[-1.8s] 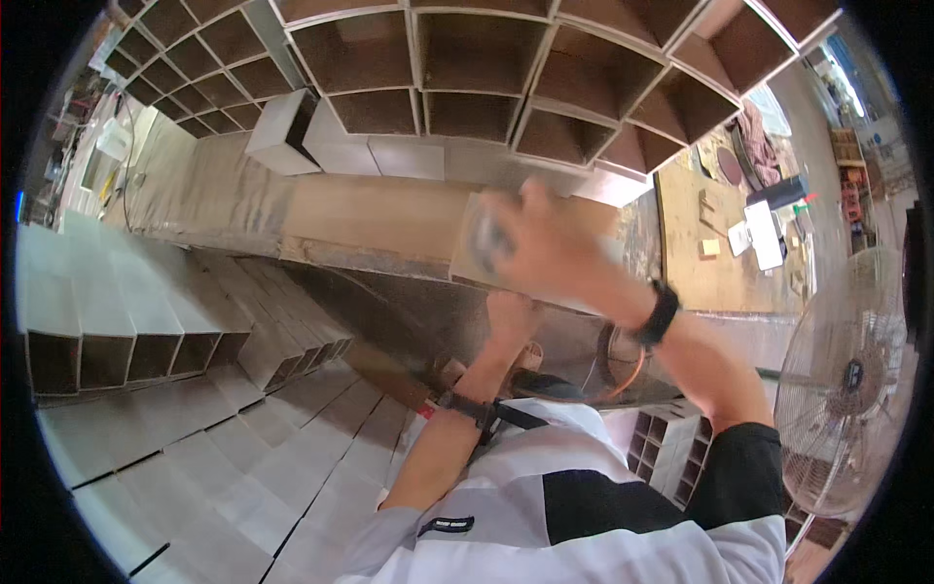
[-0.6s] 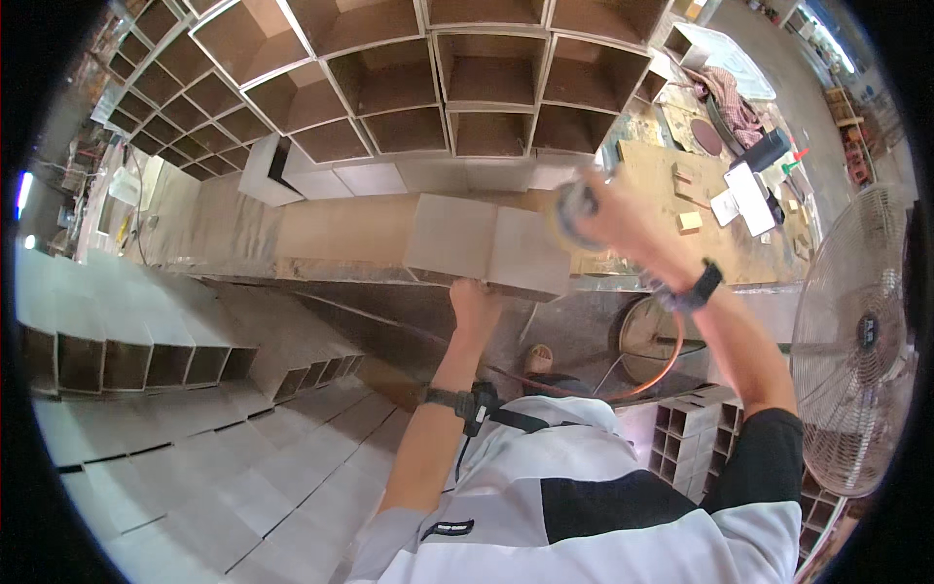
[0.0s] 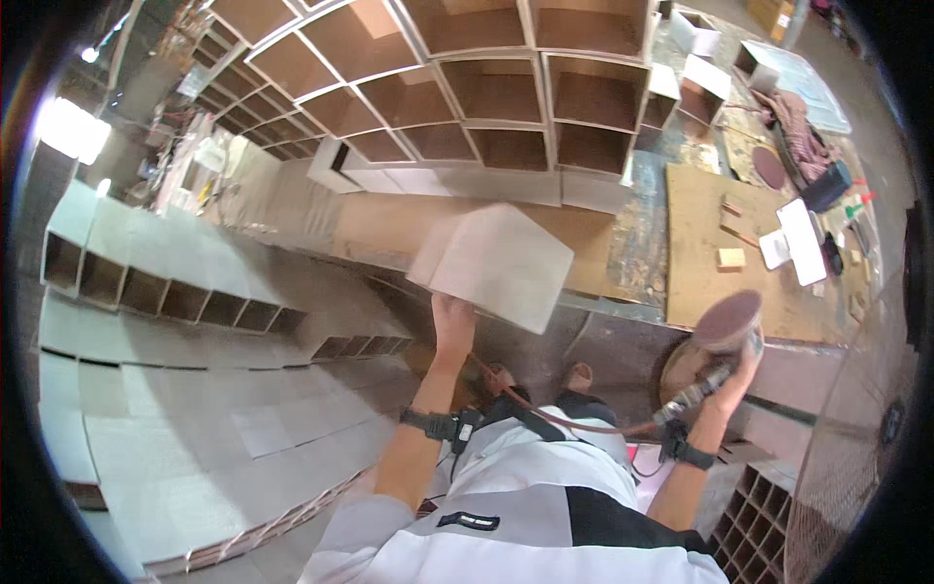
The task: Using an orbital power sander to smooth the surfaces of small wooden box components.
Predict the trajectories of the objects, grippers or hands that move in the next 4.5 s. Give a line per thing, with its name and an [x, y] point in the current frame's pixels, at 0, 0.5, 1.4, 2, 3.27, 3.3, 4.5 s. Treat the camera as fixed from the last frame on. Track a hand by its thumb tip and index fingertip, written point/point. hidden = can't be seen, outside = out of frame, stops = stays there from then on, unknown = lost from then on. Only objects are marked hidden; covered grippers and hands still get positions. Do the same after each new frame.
orbital power sander: [730, 327] [732, 322] [733, 324] [747, 275] [683, 315] [684, 316] [691, 317]
small white wooden box: [445, 251] [440, 248] [467, 240] [365, 253] [212, 55] [213, 55] hidden
small white wooden box: [511, 267] [508, 254] [542, 248] [442, 253] [257, 18] [259, 16] hidden
left hand: [470, 286]/[474, 267] [478, 276]/[479, 262] [519, 285]/[508, 260] [403, 279]/[404, 263] [228, 26]/[224, 31] [230, 26]/[226, 30] [343, 185]/[325, 177]
right hand: [752, 338]/[754, 323] [750, 338]/[733, 328] [752, 336]/[736, 329] [768, 289]/[750, 278] [711, 354]/[682, 330] [712, 354]/[682, 331] [707, 338]/[696, 330]

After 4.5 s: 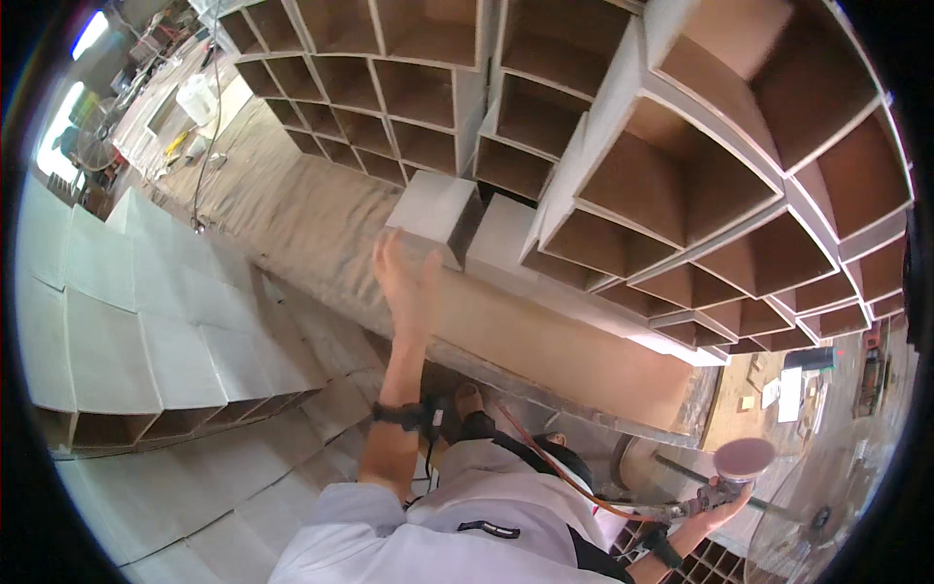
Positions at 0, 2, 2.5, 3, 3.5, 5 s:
orbital power sander: [741, 466] [762, 444] [692, 438] [611, 427] [676, 401] [693, 420]
small white wooden box: [759, 73] [548, 452] [595, 385] [604, 378] [597, 390] [600, 383]
small white wooden box: [854, 172] [630, 454] [650, 408] [669, 411] [649, 425] [645, 414]
left hand: [430, 259]/[403, 235] [576, 463]/[565, 450] [621, 419]/[619, 401] [623, 420]/[621, 395] [623, 435]/[633, 415] [619, 421]/[620, 404]
right hand: [753, 482]/[739, 472] [774, 455]/[779, 428] [696, 447]/[715, 407] [624, 426]/[628, 393] [675, 421]/[692, 379] [692, 431]/[706, 405]

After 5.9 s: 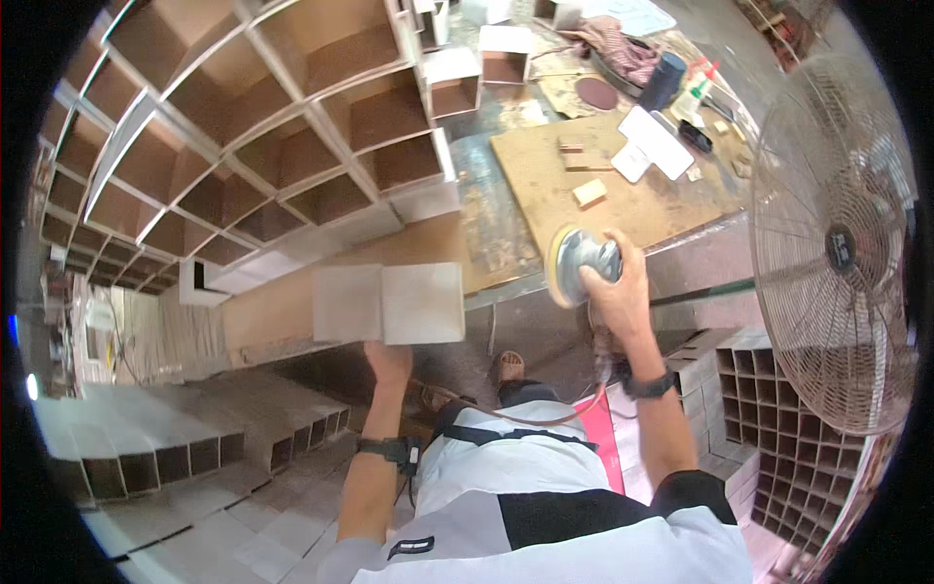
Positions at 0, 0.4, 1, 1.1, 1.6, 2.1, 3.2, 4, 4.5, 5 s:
orbital power sander: [582, 264] [591, 272] [497, 242] [439, 252] [354, 267] [328, 312] [416, 321] [491, 240] [608, 278] [603, 272]
small white wooden box: [349, 302] [425, 290] [446, 283] [439, 285] [479, 294] [480, 272] [448, 287] [437, 292] [441, 257] [436, 256]
small white wooden box: [423, 302] [345, 276] [370, 281] [368, 284] [397, 282] [394, 268] [384, 284] [371, 282] [374, 275] [351, 281]
left hand: [388, 315]/[388, 300] [373, 313]/[381, 293] [398, 330]/[400, 329] [414, 316]/[388, 297] [444, 316]/[430, 295] [443, 316]/[428, 295] [428, 310]/[413, 288] [411, 312]/[404, 297] [436, 303]/[423, 291] [352, 301]/[342, 286]
right hand: [589, 272]/[610, 232] [595, 280]/[622, 242] [507, 253]/[508, 192] [454, 258]/[442, 198] [365, 272]/[350, 239] [344, 296]/[319, 264] [435, 333]/[408, 298] [492, 250]/[491, 206] [614, 282]/[635, 251] [606, 276]/[623, 245]

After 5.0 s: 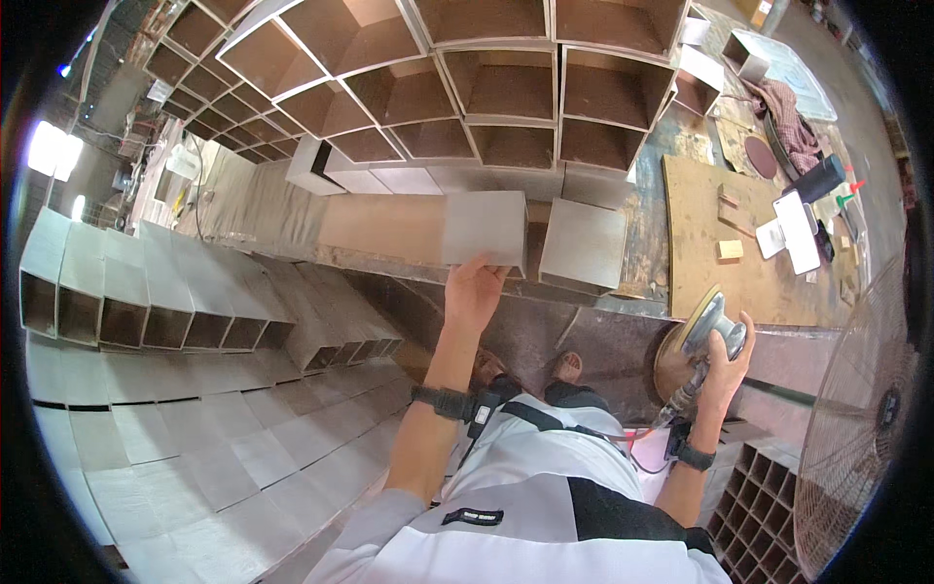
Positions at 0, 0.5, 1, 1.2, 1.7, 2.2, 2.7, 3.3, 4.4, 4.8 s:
orbital power sander: [714, 328] [723, 336] [737, 339] [729, 339] [708, 277] [493, 267] [502, 246] [572, 273] [658, 249] [721, 336]
small white wooden box: [584, 245] [584, 243] [571, 234] [568, 232] [569, 230] [611, 269] [613, 270] [588, 274] [593, 270] [584, 270]
small white wooden box: [485, 231] [489, 232] [489, 232] [489, 232] [493, 229] [529, 252] [531, 254] [527, 259] [517, 250] [506, 251]
left hand: [484, 252]/[478, 232] [600, 262]/[603, 252] [606, 270]/[602, 266] [619, 272]/[604, 263] [548, 262]/[538, 245] [576, 301]/[566, 266] [574, 302]/[571, 265] [571, 296]/[568, 262] [559, 297]/[556, 275] [546, 292]/[543, 277]
right hand: [716, 335]/[740, 313] [729, 343]/[752, 320] [741, 349]/[765, 326] [735, 348]/[759, 324] [715, 286]/[741, 238] [505, 283]/[492, 236] [516, 254]/[506, 216] [585, 276]/[591, 232] [667, 253]/[678, 215] [724, 342]/[749, 322]

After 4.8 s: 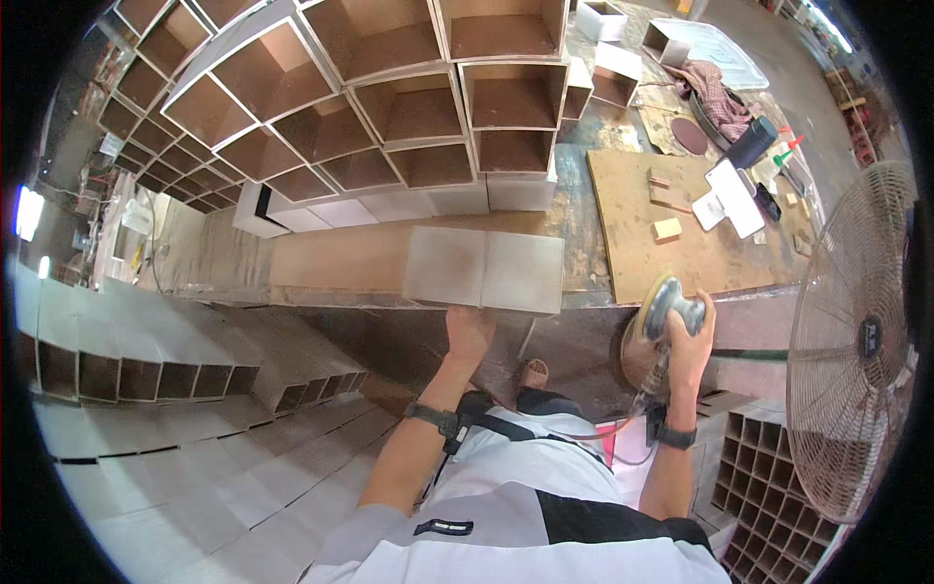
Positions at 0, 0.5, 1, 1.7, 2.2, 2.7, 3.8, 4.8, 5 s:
orbital power sander: [671, 311] [682, 302] [652, 268] [414, 288] [426, 243] [490, 236] [510, 281] [517, 239] [624, 242]
small white wooden box: [522, 273] [409, 254] [418, 255] [442, 260] [448, 268] hidden [440, 266] [428, 262] [425, 260]
small white wooden box: [445, 267] [492, 265] [494, 256] [526, 269] [524, 277] hidden [513, 278] [500, 275] [501, 272]
left hand: [490, 301]/[484, 286] [438, 278]/[448, 263] [454, 304]/[438, 293] [491, 295]/[476, 271] [503, 303]/[499, 273] unknown
right hand: [675, 316]/[698, 292] [685, 309]/[707, 282] [658, 279]/[677, 233] [432, 302]/[412, 258] [435, 256]/[422, 222] [487, 265]/[474, 224] [522, 308]/[505, 274] [531, 252]/[520, 213] [633, 243]/[642, 200]

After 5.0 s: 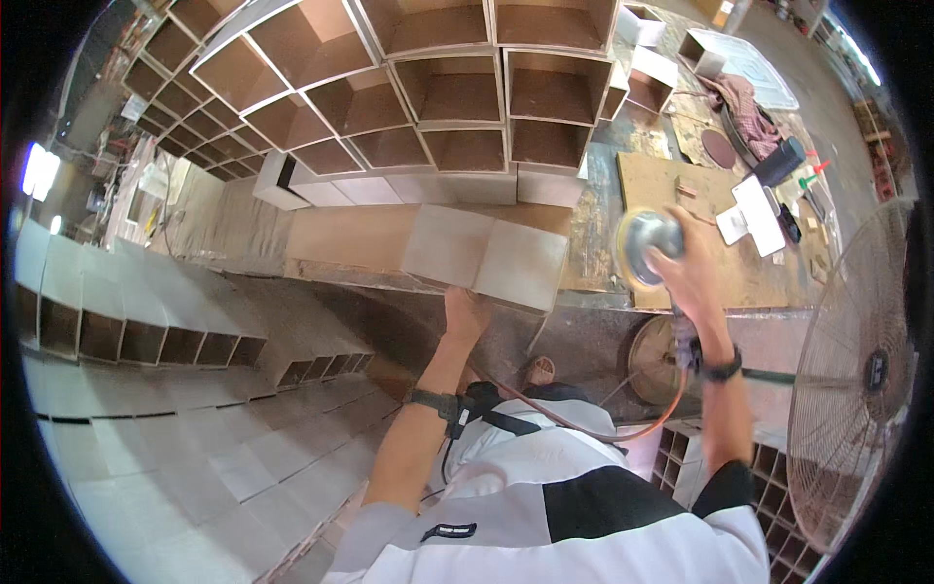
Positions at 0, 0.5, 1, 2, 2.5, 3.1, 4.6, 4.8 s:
orbital power sander: [648, 247] [717, 312] [694, 298] [719, 270] hidden hidden [686, 304] [681, 294]
small white wooden box: [445, 247] [422, 246] [378, 258] [221, 289] [110, 185] [123, 123] hidden hidden
small white wooden box: [521, 266] [498, 267] [441, 269] [235, 250] [125, 147] [141, 97] hidden hidden
left hand: [484, 286]/[486, 270] [463, 294]/[459, 273] [410, 301]/[422, 271] [235, 289]/[232, 277] [123, 191]/[117, 187] [125, 110]/[118, 112] [220, 158]/[205, 159] [297, 185]/[274, 175]
right hand: [657, 249]/[669, 207] [737, 331]/[721, 318] [719, 316]/[694, 306] [740, 285]/[723, 278] [705, 241]/[693, 230] [669, 254]/[662, 240] [704, 323]/[690, 316] [701, 310]/[685, 307]

